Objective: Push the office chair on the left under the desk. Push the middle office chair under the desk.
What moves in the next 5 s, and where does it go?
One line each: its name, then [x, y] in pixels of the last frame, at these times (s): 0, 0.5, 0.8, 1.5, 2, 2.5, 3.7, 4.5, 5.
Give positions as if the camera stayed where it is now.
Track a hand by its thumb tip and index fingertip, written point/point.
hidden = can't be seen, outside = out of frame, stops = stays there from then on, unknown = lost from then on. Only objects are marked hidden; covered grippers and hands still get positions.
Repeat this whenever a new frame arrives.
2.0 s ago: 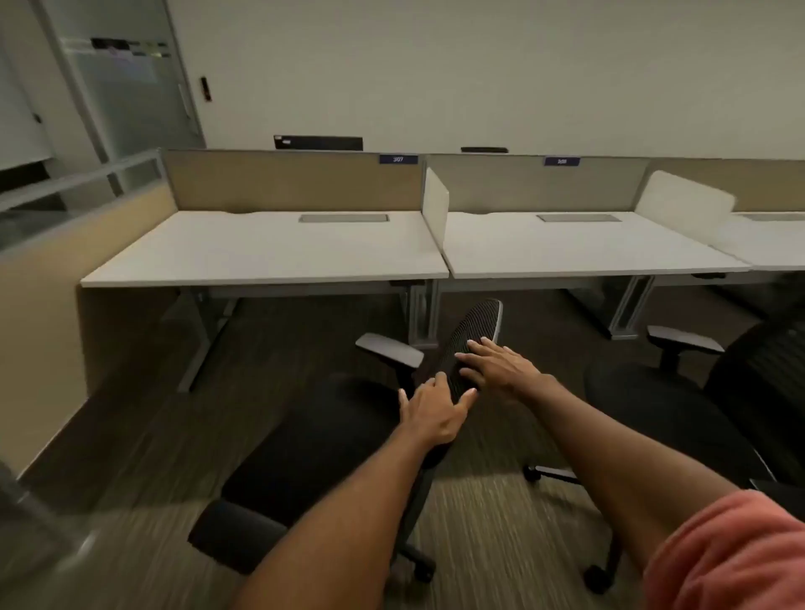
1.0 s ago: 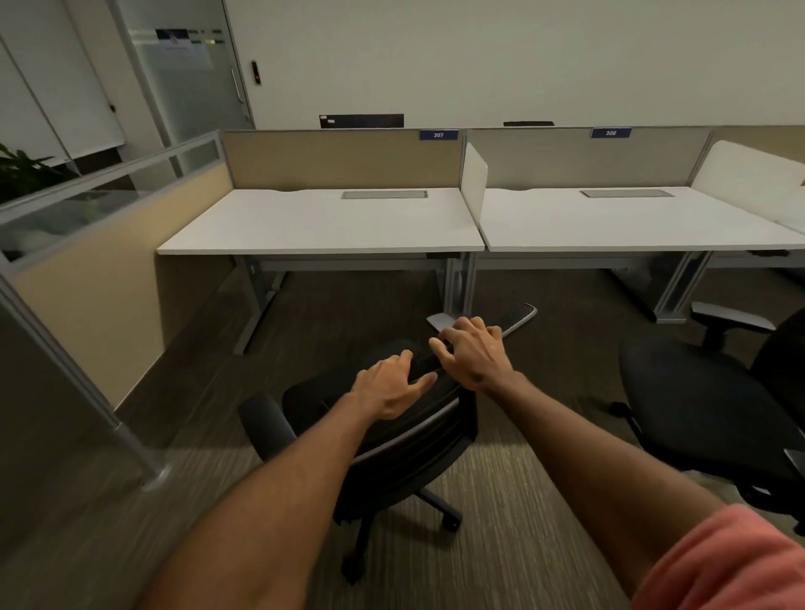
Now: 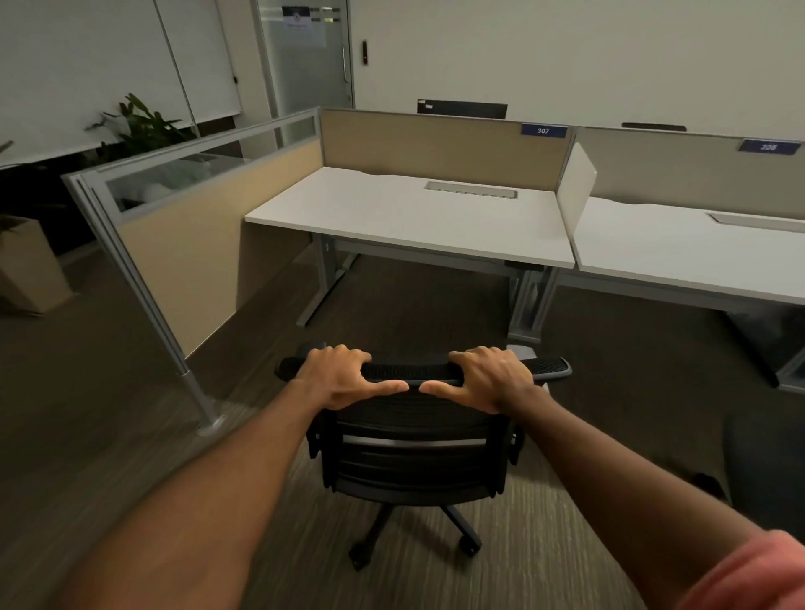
black mesh-back office chair: [415, 447] [407, 414] [402, 389] [398, 343] [390, 326] [386, 318] [365, 283] stops
left hand: [406, 382]/[368, 363] [389, 322]/[359, 324] [373, 289]/[350, 292] [378, 236]/[354, 246] [377, 217]/[352, 229] [374, 208]/[348, 219] [481, 249]/[481, 228] outside outside
right hand: [423, 387]/[454, 375] [402, 323]/[433, 322] [385, 289]/[417, 292] [389, 238]/[412, 242] [385, 219]/[404, 224] [383, 209]/[397, 214] [488, 248]/[519, 245] outside outside

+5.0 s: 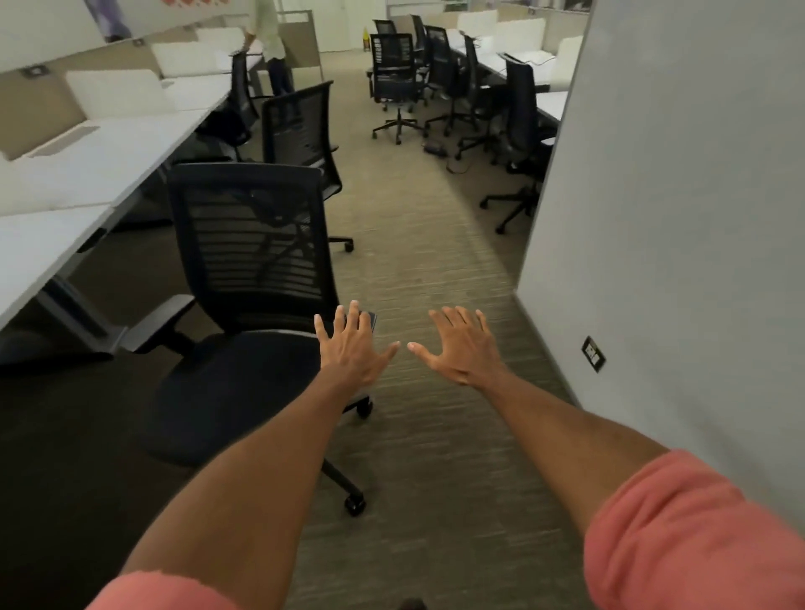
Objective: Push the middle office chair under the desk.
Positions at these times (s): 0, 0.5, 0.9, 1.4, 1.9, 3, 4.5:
black mesh-back office chair: [252, 327] [252, 327] [252, 327] [252, 327] [252, 327] [294, 317] [311, 301]
left hand: [398, 342]/[362, 309] [437, 246]/[406, 227] [416, 183]/[384, 169] [326, 148]/[292, 141] [281, 169]/[238, 170] [303, 188]/[282, 202] [309, 205]/[298, 242]
right hand: [412, 344]/[432, 312] [453, 243]/[466, 223] [431, 188]/[437, 177] [340, 151]/[340, 145] [267, 152]/[258, 148] [269, 175]/[263, 186] [307, 198]/[283, 215]

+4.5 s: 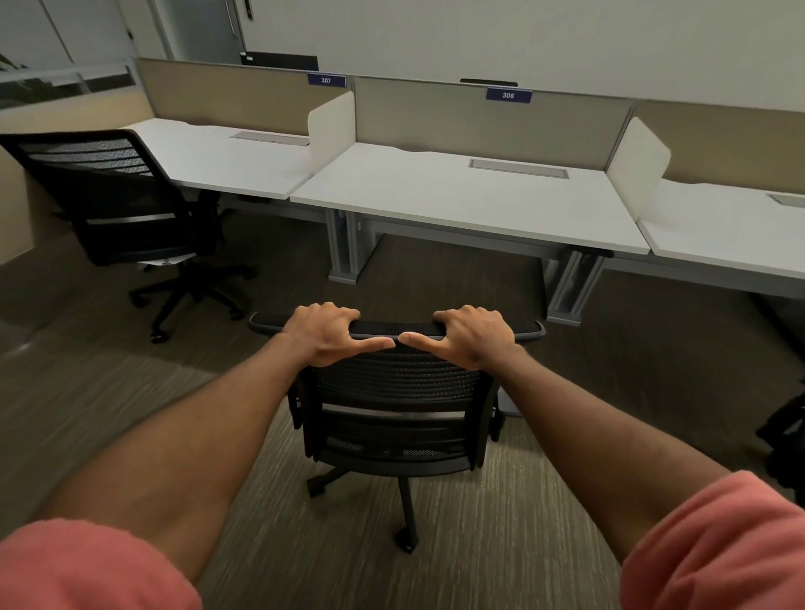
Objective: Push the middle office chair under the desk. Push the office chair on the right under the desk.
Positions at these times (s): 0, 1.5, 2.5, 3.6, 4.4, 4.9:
black mesh-back office chair: [396, 409] [393, 304] [398, 280] [440, 309] stops
left hand: [392, 341]/[348, 334] [397, 198]/[368, 208] [421, 175]/[389, 189] [481, 213]/[466, 193] outside outside
right hand: [404, 337]/[442, 335] [404, 198]/[427, 211] [426, 171]/[436, 182] [493, 213]/[513, 213] outside outside

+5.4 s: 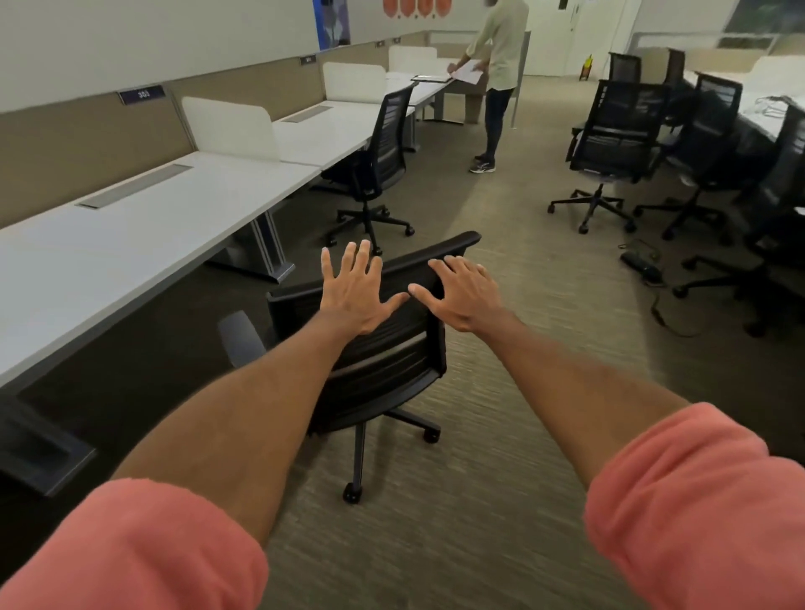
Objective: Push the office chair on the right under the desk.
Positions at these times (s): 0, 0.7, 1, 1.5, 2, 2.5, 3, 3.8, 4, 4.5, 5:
black mesh-back office chair: [371, 352] [356, 376] [362, 373] [366, 365] [348, 356] [317, 345] [297, 338] [251, 336] [241, 337] [215, 342] [209, 344]
left hand: [404, 291]/[373, 255] [387, 271]/[338, 292] [393, 263]/[344, 279] [414, 247]/[360, 276] [402, 231]/[345, 258] [353, 212]/[306, 245] [332, 192]/[294, 234] [273, 185]/[251, 224] [260, 181]/[239, 223] [227, 186]/[207, 227] [216, 186]/[196, 219]
right hand: [413, 282]/[433, 258] [395, 268]/[404, 272] [400, 260]/[412, 267] [416, 242]/[408, 247] [403, 225]/[401, 231] [357, 206]/[355, 215] [325, 192]/[313, 204] [269, 181]/[256, 197] [252, 184]/[245, 197] [221, 184]/[216, 199] [210, 185]/[205, 200]

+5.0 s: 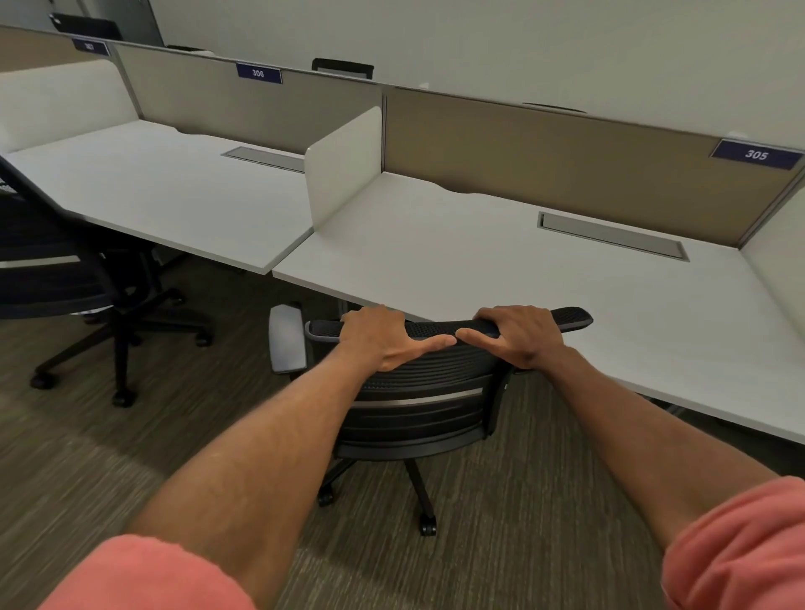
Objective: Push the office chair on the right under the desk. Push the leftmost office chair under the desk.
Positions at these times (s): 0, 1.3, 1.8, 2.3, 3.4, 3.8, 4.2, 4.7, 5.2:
black mesh-back office chair: [415, 400] [407, 357] [407, 357] [407, 357] hidden hidden hidden hidden hidden
left hand: [454, 341]/[392, 343] [32, 518]/outside outside outside outside outside outside outside outside
right hand: [463, 330]/[481, 329] [49, 532]/[128, 428] outside outside outside outside outside outside outside

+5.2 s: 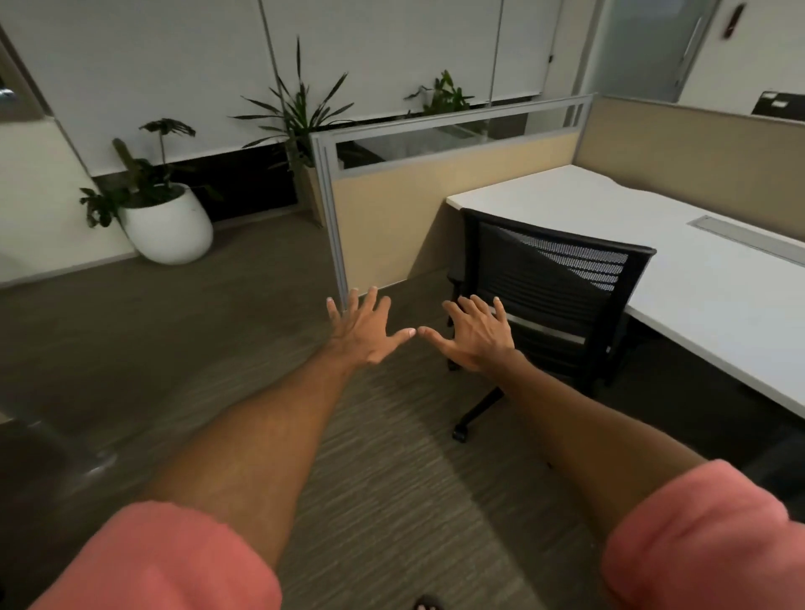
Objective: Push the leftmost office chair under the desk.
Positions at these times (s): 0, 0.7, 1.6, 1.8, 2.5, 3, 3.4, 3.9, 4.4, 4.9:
black mesh-back office chair: [547, 314] [527, 315] [525, 324] [524, 323] [510, 333] [505, 336] [512, 331] [532, 320] [550, 317] [562, 315]
left hand: [418, 322]/[389, 290] [512, 230]/[501, 208] [529, 225]/[514, 233] [528, 227]/[515, 235] [497, 234]/[495, 239] [484, 231]/[485, 238] [494, 226]/[490, 229] [518, 217]/[510, 220] [541, 212]/[532, 219] [556, 209]/[543, 217]
right hand: [426, 322]/[450, 298] [525, 229]/[553, 226] [549, 229]/[574, 248] [548, 233]/[576, 253] [513, 239]/[549, 262] [498, 238]/[536, 263] [507, 230]/[540, 258] [533, 223]/[561, 248] [559, 218]/[588, 245] [573, 217]/[602, 243]

